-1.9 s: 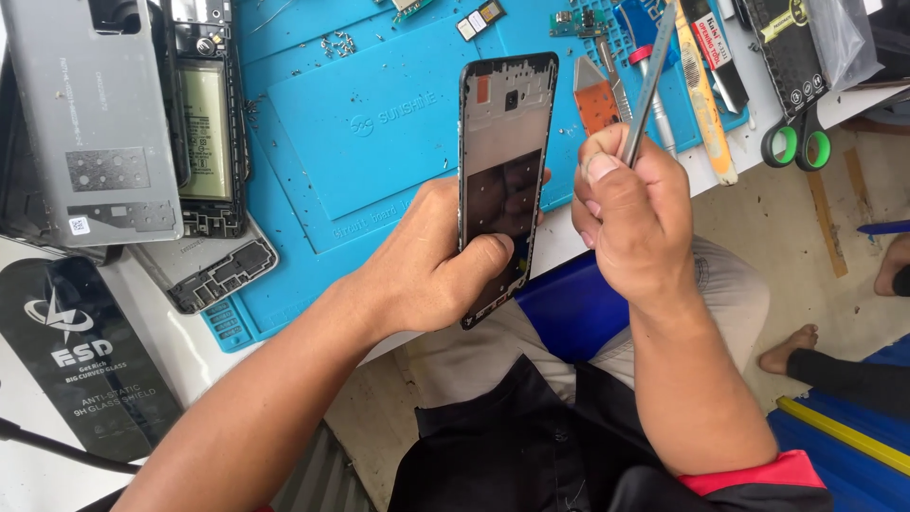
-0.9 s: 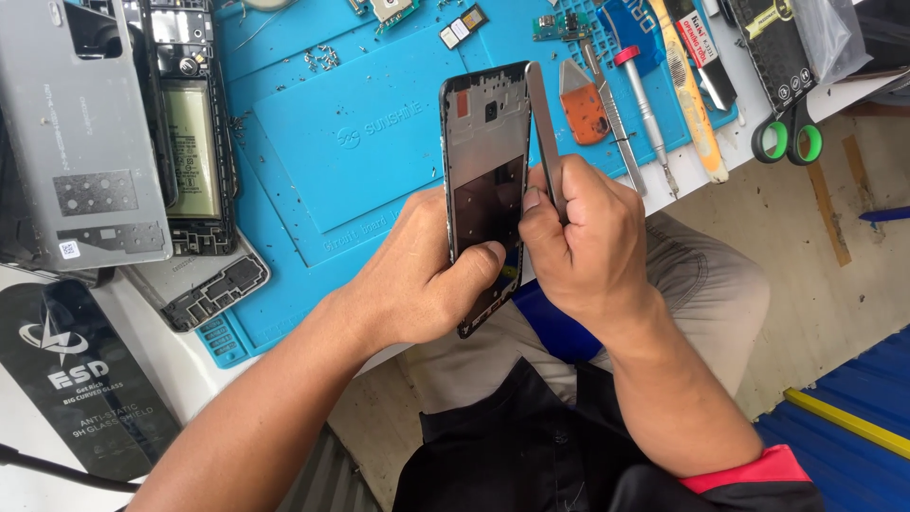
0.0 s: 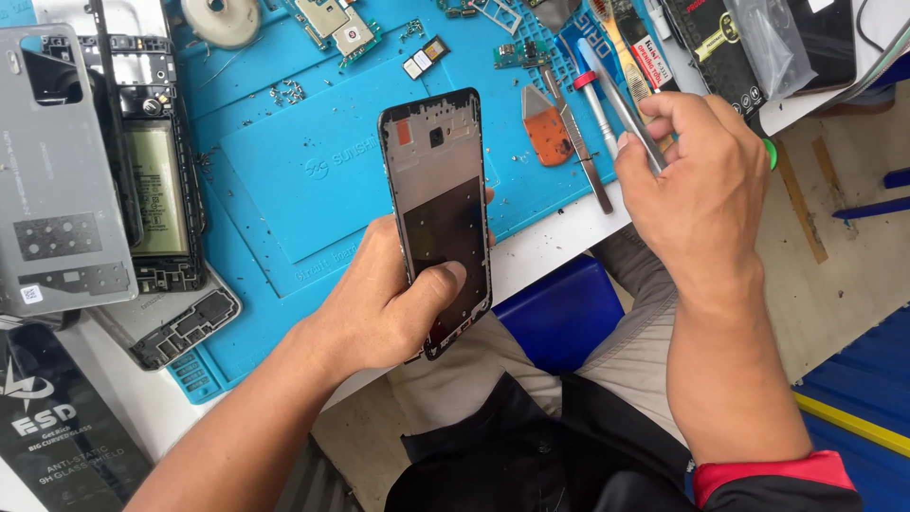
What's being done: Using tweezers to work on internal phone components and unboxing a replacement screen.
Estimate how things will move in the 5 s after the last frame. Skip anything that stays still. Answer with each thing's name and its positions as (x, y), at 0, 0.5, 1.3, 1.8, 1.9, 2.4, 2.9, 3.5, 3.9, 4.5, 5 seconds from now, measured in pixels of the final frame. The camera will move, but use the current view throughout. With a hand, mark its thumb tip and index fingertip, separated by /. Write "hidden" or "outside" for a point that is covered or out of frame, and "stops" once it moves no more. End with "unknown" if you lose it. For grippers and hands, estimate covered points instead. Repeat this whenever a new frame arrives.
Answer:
phone chassis with black and silver plate: (438, 218) (424, 212) (420, 216) (471, 261) (462, 259) (468, 276) (530, 180) (400, 273) (392, 259) (502, 202) (418, 188)
metal tweezers: (626, 111) (610, 97) (628, 117) stops
left hand: (450, 270)/(489, 240) (446, 262)/(484, 193) (448, 257)/(481, 183) (461, 301)/(454, 296) (459, 297)/(460, 293) (459, 306)/(484, 296) (376, 279)/(413, 117) (363, 233)/(370, 126) (366, 192)/(386, 131) (239, 170)/(334, 86) (276, 168)/(261, 106)
right hand: (633, 140)/(643, 113) (642, 137)/(648, 117) (632, 226)/(628, 216) (530, 249)/(515, 233) (523, 242)/(517, 232) (526, 233)/(509, 223) (593, 200)/(625, 233) (459, 343)/(429, 301) (454, 364)/(491, 224) (597, 270)/(531, 207) (456, 275)/(507, 181)

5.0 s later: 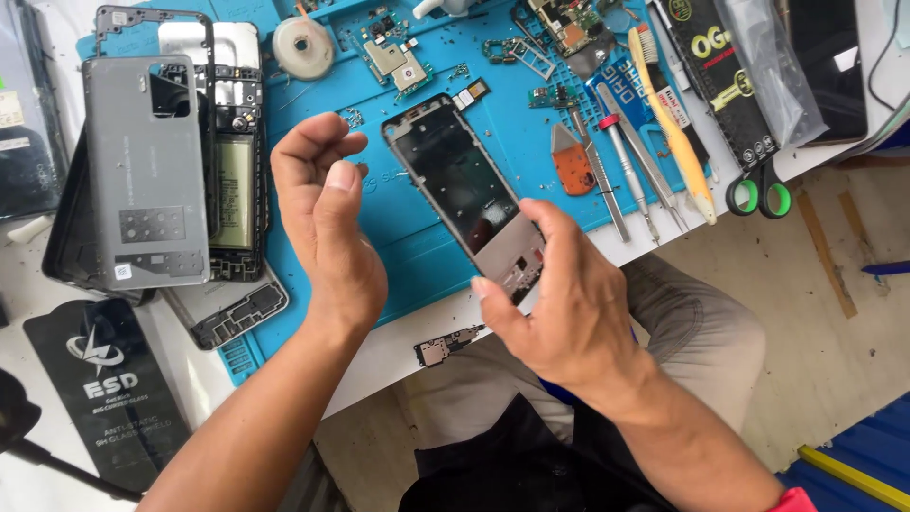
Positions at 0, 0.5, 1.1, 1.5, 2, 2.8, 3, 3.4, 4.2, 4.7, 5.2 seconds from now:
phone chassis with black and silver plate: (466, 196) (445, 225) (456, 225) stops
yellow-backed replacement screen: hidden hidden hidden hidden hidden (839, 64) (786, 81) (611, 137) (585, 267) (584, 323) (590, 341)
clear plastic sleeve: (779, 68) (779, 68) (779, 68) (779, 68) (759, 5) (841, 67) (808, 80) (654, 144) (653, 256) (642, 314) (644, 338)
left hand: (344, 177)/(334, 127) (371, 183)/(343, 134) (397, 188)/(369, 145) (402, 195)/(377, 150) (404, 195)/(378, 150) (408, 195)/(382, 149) (409, 196)/(386, 152) (480, 272)/(456, 148) (554, 359)/(561, 205) (541, 368)/(584, 256) (550, 369)/(593, 280)
right hand: (483, 284)/(535, 203) (463, 289)/(505, 236) (468, 297)/(523, 223) (736, 113)/(778, 70) (759, 39)/(784, 59) outside/(891, 59) unknown

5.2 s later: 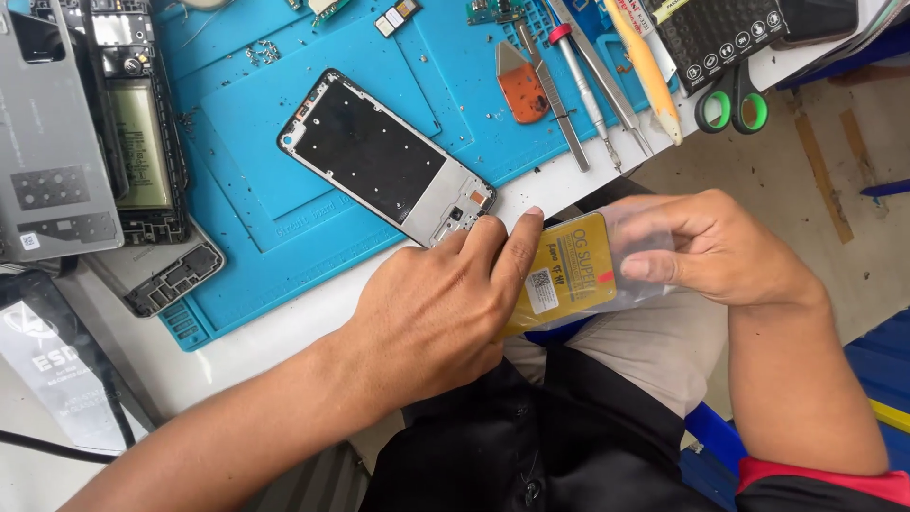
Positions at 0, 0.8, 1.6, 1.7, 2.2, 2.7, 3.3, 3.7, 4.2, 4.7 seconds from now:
yellow-backed replacement screen: (537, 277) (619, 290) (653, 277) (660, 276) (713, 260) (768, 244) (845, 252) (758, 255) (692, 253) (675, 216)
clear plastic sleeve: (576, 266) (609, 288) (617, 276) (614, 276) (584, 268) (580, 266) hidden hidden hidden hidden
left hand: (498, 309)/(533, 212) (530, 311)/(574, 235) (518, 291)/(600, 211) (512, 288)/(596, 209) (484, 320)/(562, 201) (480, 324)/(546, 202) (766, 102)/(700, 62) (805, 206)/(726, 181) (694, 259)/(656, 263) (648, 244)/(632, 247)
right hand: (625, 269)/(601, 259) (701, 284)/(666, 266) (731, 279)/(705, 266) (736, 277)/(717, 270) (792, 271)/(774, 262) (837, 266)/(814, 231) (903, 285)/(871, 229) (844, 256)/(819, 232) (788, 226)/(751, 221) (684, 249)/(678, 210)

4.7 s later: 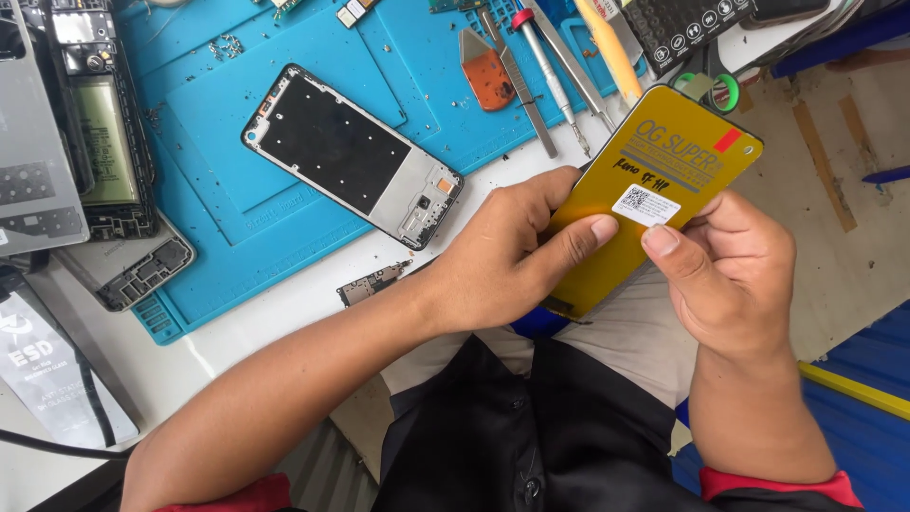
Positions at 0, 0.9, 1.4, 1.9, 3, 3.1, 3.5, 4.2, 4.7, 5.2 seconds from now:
yellow-backed replacement screen: (643, 199) (586, 275) (562, 283) (555, 281) (565, 285) (574, 291) (572, 296) (568, 244) (558, 245) (553, 224)
left hand: (610, 226)/(599, 231) (590, 276)/(626, 270) (574, 288)/(600, 308) (567, 282)/(589, 306) (570, 286)/(592, 308) (572, 296)/(588, 322) (571, 303)/(583, 330) (569, 245)/(614, 223) (563, 248)/(610, 227) (574, 278)/(609, 242)
right hand: (655, 232)/(651, 194) (644, 219)/(642, 189) (612, 221)/(613, 197) (616, 207)/(611, 191) (574, 263)/(580, 259) (576, 251)/(579, 239) (712, 66)/(718, 72) (620, 270)/(586, 256) (564, 294)/(523, 242) (574, 267)/(539, 259)

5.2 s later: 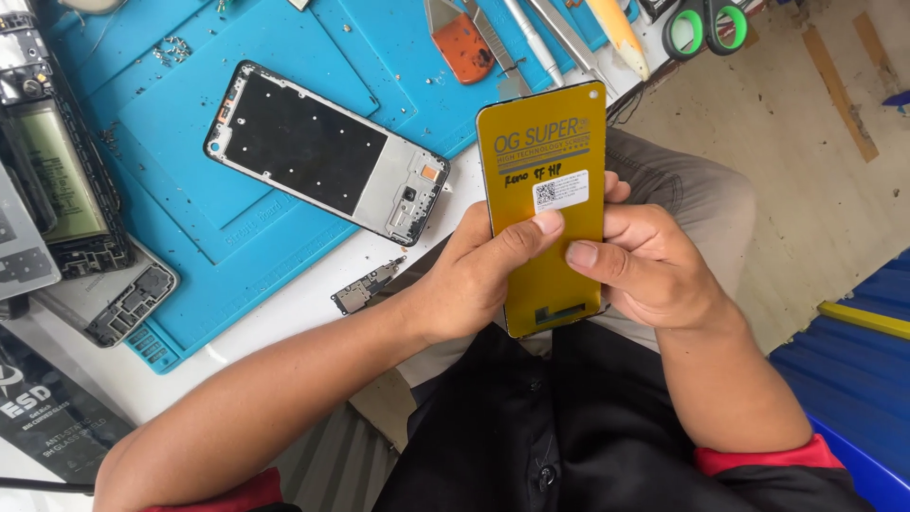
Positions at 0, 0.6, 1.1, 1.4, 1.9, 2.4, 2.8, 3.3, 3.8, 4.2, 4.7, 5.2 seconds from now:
yellow-backed replacement screen: (547, 208) (627, 137) (601, 148) (583, 154) (574, 156) (552, 140) (512, 131) (527, 122) (521, 153) (526, 132) (524, 140) (525, 150)
left hand: (575, 266)/(611, 220) (585, 268)/(568, 229) (589, 278)/(573, 279) (587, 285)/(581, 295) (585, 282)/(592, 279) (583, 271)/(591, 260) (578, 245)/(559, 255) (561, 255)/(570, 231) (552, 249)/(567, 238) (570, 248)/(572, 250) (575, 253)/(538, 270) (585, 264)/(539, 286)
right hand: (575, 251)/(537, 246) (629, 190)/(607, 162) (610, 195)/(588, 173) (603, 200)/(575, 184) (600, 203)/(569, 192) (631, 207)/(595, 204) (612, 222)/(627, 226) (624, 225)/(633, 216) (624, 233)/(626, 217) (619, 231)/(621, 225) (601, 235)/(624, 222) (609, 246)/(626, 234)

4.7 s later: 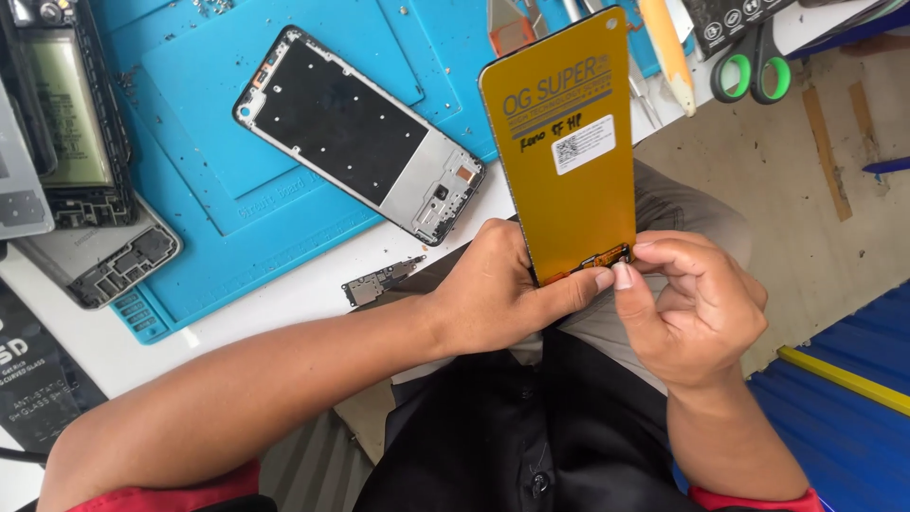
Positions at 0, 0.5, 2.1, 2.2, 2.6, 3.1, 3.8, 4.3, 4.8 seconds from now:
phone chassis with black and silver plate: (360, 135) (360, 135) (360, 135) (360, 135) (360, 135) (360, 135) (360, 135) (360, 172) (278, 147)
yellow-backed replacement screen: (569, 154) (570, 164) hidden (685, 301) (669, 277) (711, 274) (689, 296) (686, 298) (658, 295)
left hand: (604, 275)/(560, 287) (615, 289)/(563, 304) (561, 431)/(593, 385) (508, 451)/(531, 375) (189, 414)/(63, 402) (171, 356)/(21, 357) (253, 156)/(348, 31) (257, 179)/(336, 80) (215, 192)/(245, 19)

